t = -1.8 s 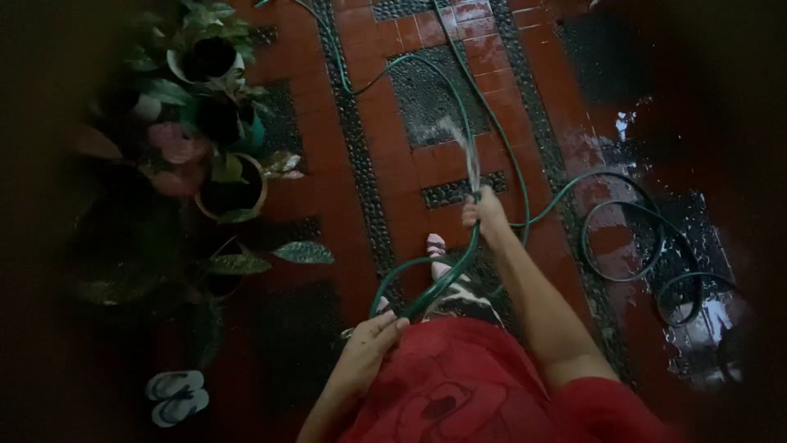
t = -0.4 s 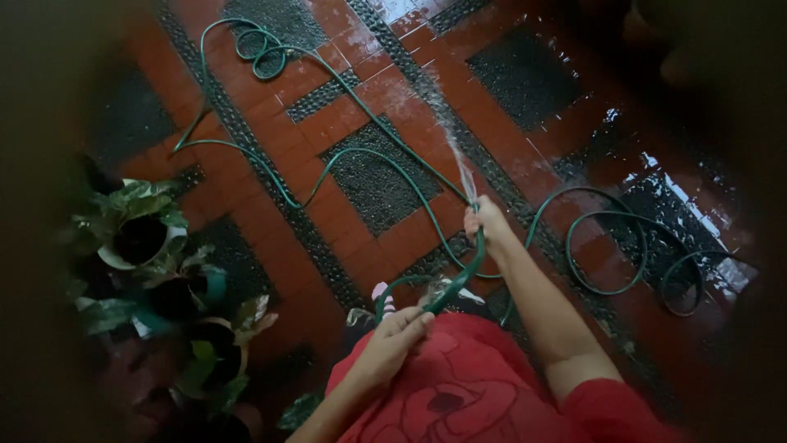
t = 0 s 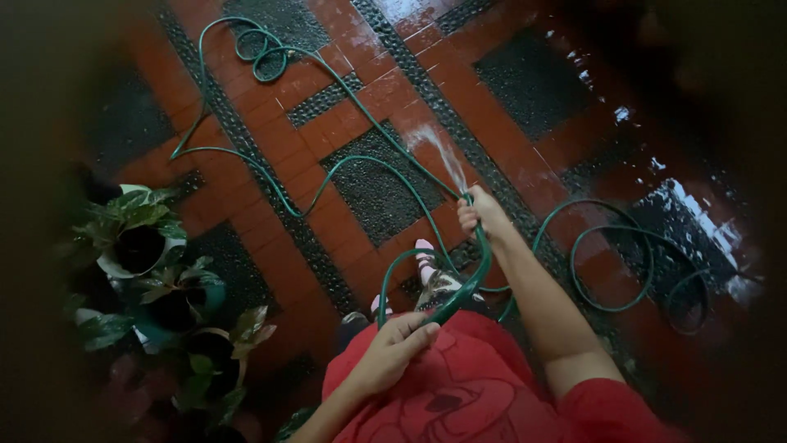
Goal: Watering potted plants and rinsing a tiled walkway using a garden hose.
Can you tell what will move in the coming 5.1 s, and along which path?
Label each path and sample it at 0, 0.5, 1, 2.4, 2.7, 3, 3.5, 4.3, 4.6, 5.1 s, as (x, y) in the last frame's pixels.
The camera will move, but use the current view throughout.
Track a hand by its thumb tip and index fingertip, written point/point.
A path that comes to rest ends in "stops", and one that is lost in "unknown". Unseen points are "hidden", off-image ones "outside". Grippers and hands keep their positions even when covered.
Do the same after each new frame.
green garden hose: (473, 282) (511, 197) (495, 144) outside outside outside outside outside outside outside
left hand: (432, 326)/(428, 343) (481, 217)/(476, 240) (460, 143)/(461, 160) outside outside outside outside outside outside outside
right hand: (468, 191)/(468, 204) (497, 131)/(493, 144) (487, 93)/(487, 101) outside outside outside outside outside outside outside

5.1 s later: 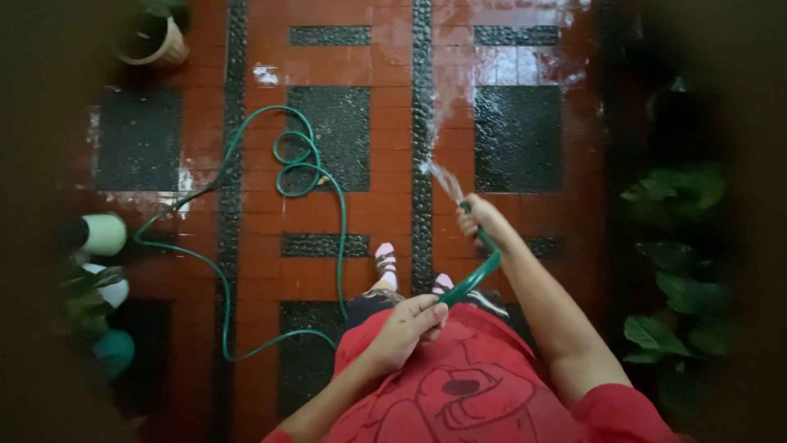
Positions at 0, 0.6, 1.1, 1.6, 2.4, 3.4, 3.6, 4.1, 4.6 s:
green garden hose: (478, 274) (409, 245) (404, 209) (490, 153) (497, 79) (568, 0) outside outside outside
left hand: (440, 306)/(439, 321) (364, 289)/(364, 303) (364, 245)/(369, 262) (448, 171)/(446, 183) (437, 55)/(430, 69) outside outside outside outside
right hand: (462, 202)/(464, 213) (381, 169)/(383, 182) (384, 139)/(384, 151) (501, 89)/(498, 100) (546, 52)/(534, 59) outside outside outside outside

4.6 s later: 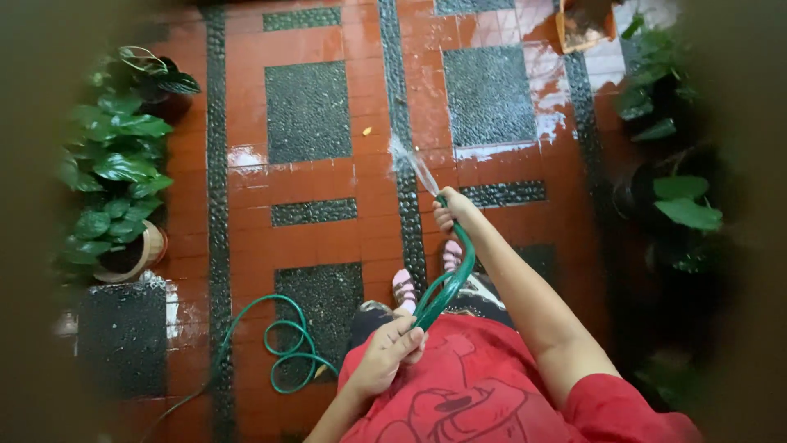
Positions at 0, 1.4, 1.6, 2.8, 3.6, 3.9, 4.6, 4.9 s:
green garden hose: (460, 276) (389, 141) (355, 126) (418, 37) outside outside outside outside
left hand: (416, 331)/(417, 346) (351, 154)/(358, 169) (314, 142)/(324, 157) (379, 22)/(383, 33) outside outside outside outside
right hand: (437, 195)/(438, 205) (374, 108)/(376, 115) (328, 98)/(334, 105) (422, 14)/(422, 21) outside outside outside outside

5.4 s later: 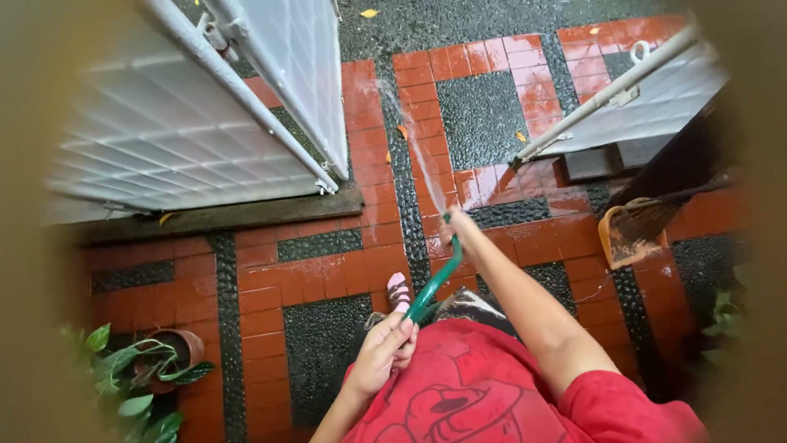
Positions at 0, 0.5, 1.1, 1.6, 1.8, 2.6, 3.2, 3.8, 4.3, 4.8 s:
green garden hose: (443, 274) (446, 235) (487, 168) (463, 131) (443, 106) (465, 56) (490, 49) (509, 26) (496, 10) (480, 5)
left hand: (405, 323)/(410, 338) (415, 267)/(419, 282) (479, 183)/(484, 199) (444, 126)/(448, 141) (417, 93)/(421, 108) (449, 24)/(453, 36) outside/(488, 8) outside outside outside
right hand: (444, 208)/(443, 219) (437, 175)/(439, 183) (463, 131)/(466, 135) (443, 107)/(448, 110) (438, 84)/(441, 88) (454, 56)/(460, 57) (488, 63)/(493, 64) (498, 28)/(504, 27) (490, 23)/(494, 22) (494, 21)/(496, 22)

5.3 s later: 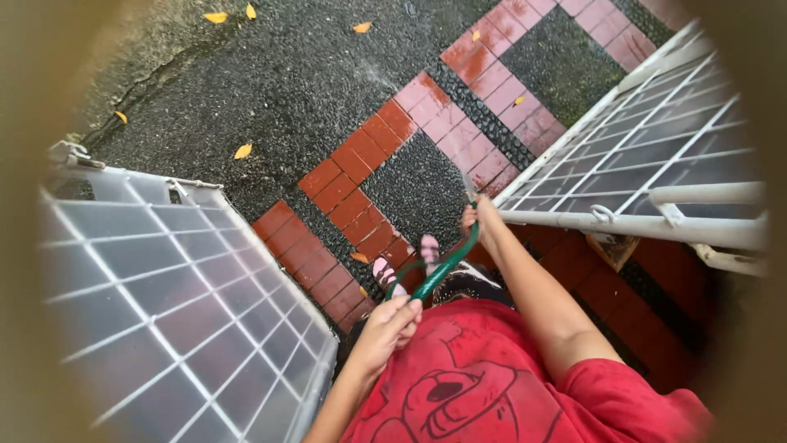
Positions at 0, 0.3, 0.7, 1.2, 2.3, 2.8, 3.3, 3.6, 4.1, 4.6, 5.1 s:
green garden hose: (448, 265) (459, 227) (477, 182) (462, 153) (437, 49) (469, 2) outside outside outside outside outside
left hand: (414, 305)/(413, 322) (428, 259)/(428, 278) (466, 199)/(466, 216) (440, 151)/(439, 167) (395, 29)/(393, 47) outside outside outside outside outside outside
right hand: (473, 196)/(473, 206) (476, 163)/(474, 173) (481, 132)/(481, 142) (478, 113)/(474, 122) (471, 31)/(468, 36) outside outside outside outside outside outside

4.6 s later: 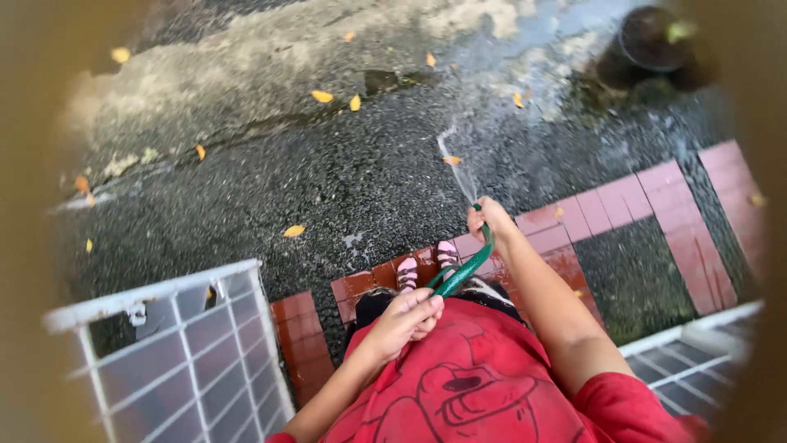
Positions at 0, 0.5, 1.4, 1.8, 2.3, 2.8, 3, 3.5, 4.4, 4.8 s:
green garden hose: (469, 268) (454, 252) (513, 240) (518, 224) (503, 167) (570, 136) (576, 126) (514, 86) outside outside
left hand: (436, 299)/(434, 316) (441, 287)/(444, 303) (492, 276)/(494, 292) (504, 254)/(504, 270) (451, 173)/(446, 187) (500, 126)/(489, 140) (517, 116)/(505, 130) (503, 70)/(501, 87) outside outside
right hand: (475, 200)/(477, 208) (419, 198)/(426, 204) (504, 173)/(506, 182) (510, 160)/(510, 168) (552, 132)/(547, 139) (676, 103)/(664, 108) (663, 97)/(649, 101) (522, 50)/(521, 56) outside outside

